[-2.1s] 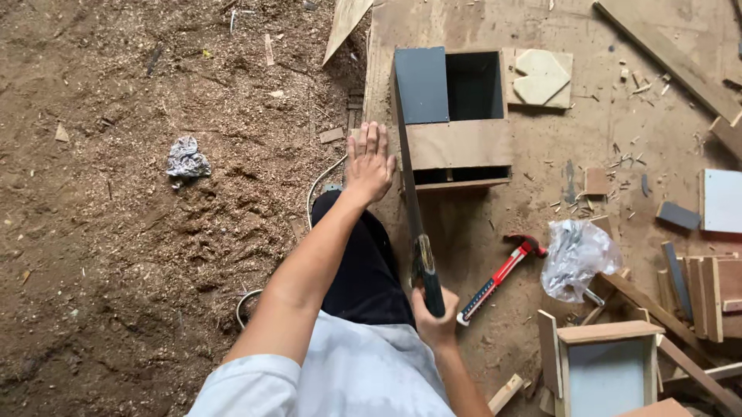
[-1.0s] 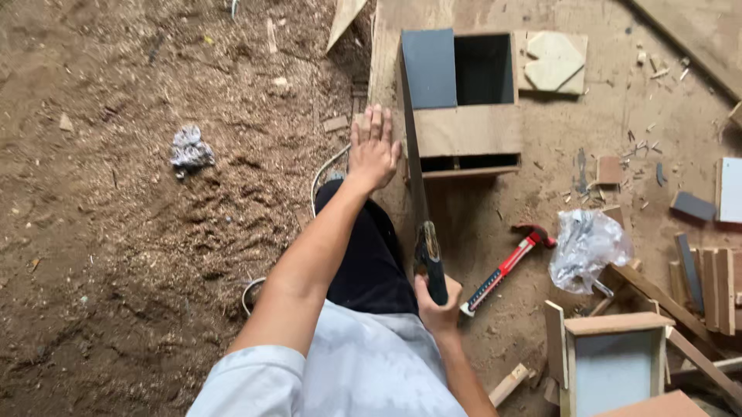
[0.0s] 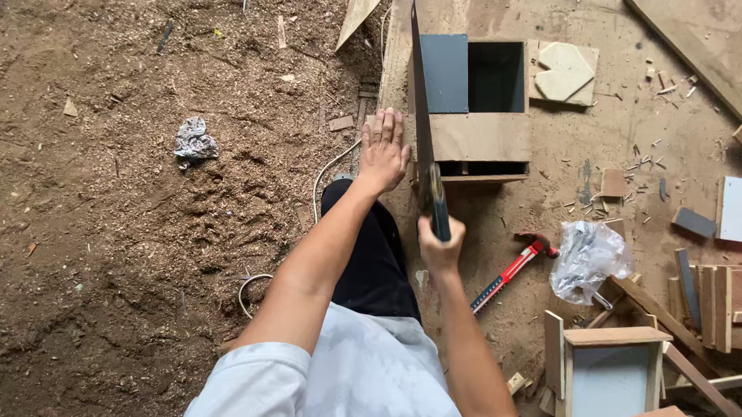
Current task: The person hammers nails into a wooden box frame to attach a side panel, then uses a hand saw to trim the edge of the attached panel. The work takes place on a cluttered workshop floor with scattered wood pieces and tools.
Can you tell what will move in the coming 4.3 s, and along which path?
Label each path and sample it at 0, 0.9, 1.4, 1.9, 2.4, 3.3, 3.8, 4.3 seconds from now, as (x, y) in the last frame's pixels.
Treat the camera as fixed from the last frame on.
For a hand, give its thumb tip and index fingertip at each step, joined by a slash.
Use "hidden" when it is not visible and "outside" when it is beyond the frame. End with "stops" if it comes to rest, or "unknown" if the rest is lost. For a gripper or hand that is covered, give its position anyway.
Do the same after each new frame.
hand saw with dark handle: (423, 137) (424, 152) (424, 143) (423, 177) (424, 199) (421, 157) (424, 176) (430, 190)
right hand: (422, 219)/(427, 236) (419, 238)/(425, 253) (420, 228)/(423, 240) (423, 262)/(427, 272) (427, 283)/(432, 293) (420, 243)/(424, 254) (425, 263)/(427, 273) (433, 279)/(436, 290)

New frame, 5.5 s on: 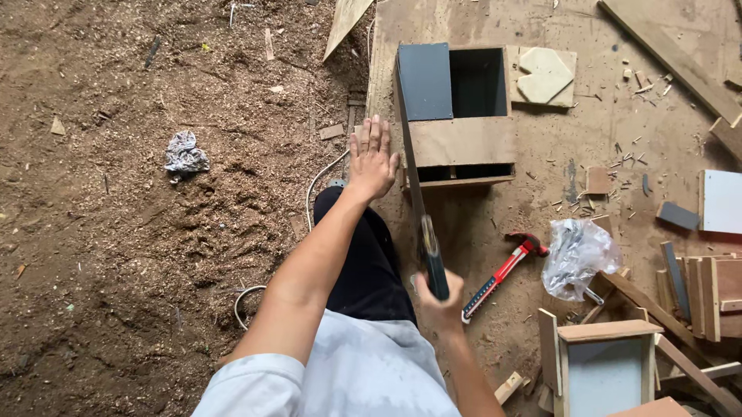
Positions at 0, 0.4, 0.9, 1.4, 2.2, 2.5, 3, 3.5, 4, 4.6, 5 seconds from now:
hand saw with dark handle: (414, 186) (408, 122) (411, 157) (416, 191) (414, 163) (413, 149) (422, 214) (413, 144) (409, 131) (412, 165) (417, 182)
right hand: (418, 273)/(425, 287) (413, 200)/(419, 215) (415, 240)/(422, 254) (418, 275)/(423, 290) (418, 243)/(424, 255) (417, 231)/(419, 240) (431, 297)/(435, 311) (418, 224)/(422, 237) (415, 206)/(420, 221) (422, 243)/(429, 260) (419, 265)/(426, 279)

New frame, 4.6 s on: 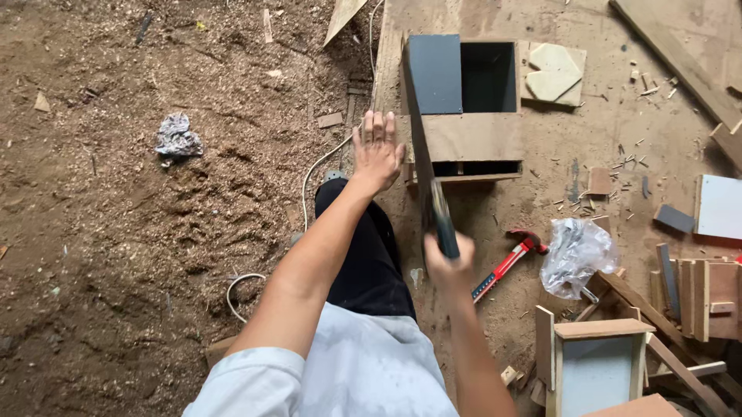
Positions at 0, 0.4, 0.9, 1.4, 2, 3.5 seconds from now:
hand saw with dark handle: (421, 156) (424, 174) (420, 143) (420, 159) (421, 150) (422, 144)
right hand: (427, 236)/(434, 253) (422, 258)/(429, 272) (415, 230)/(422, 245) (420, 246)/(422, 260) (422, 235)/(427, 249) (425, 229)/(430, 242)

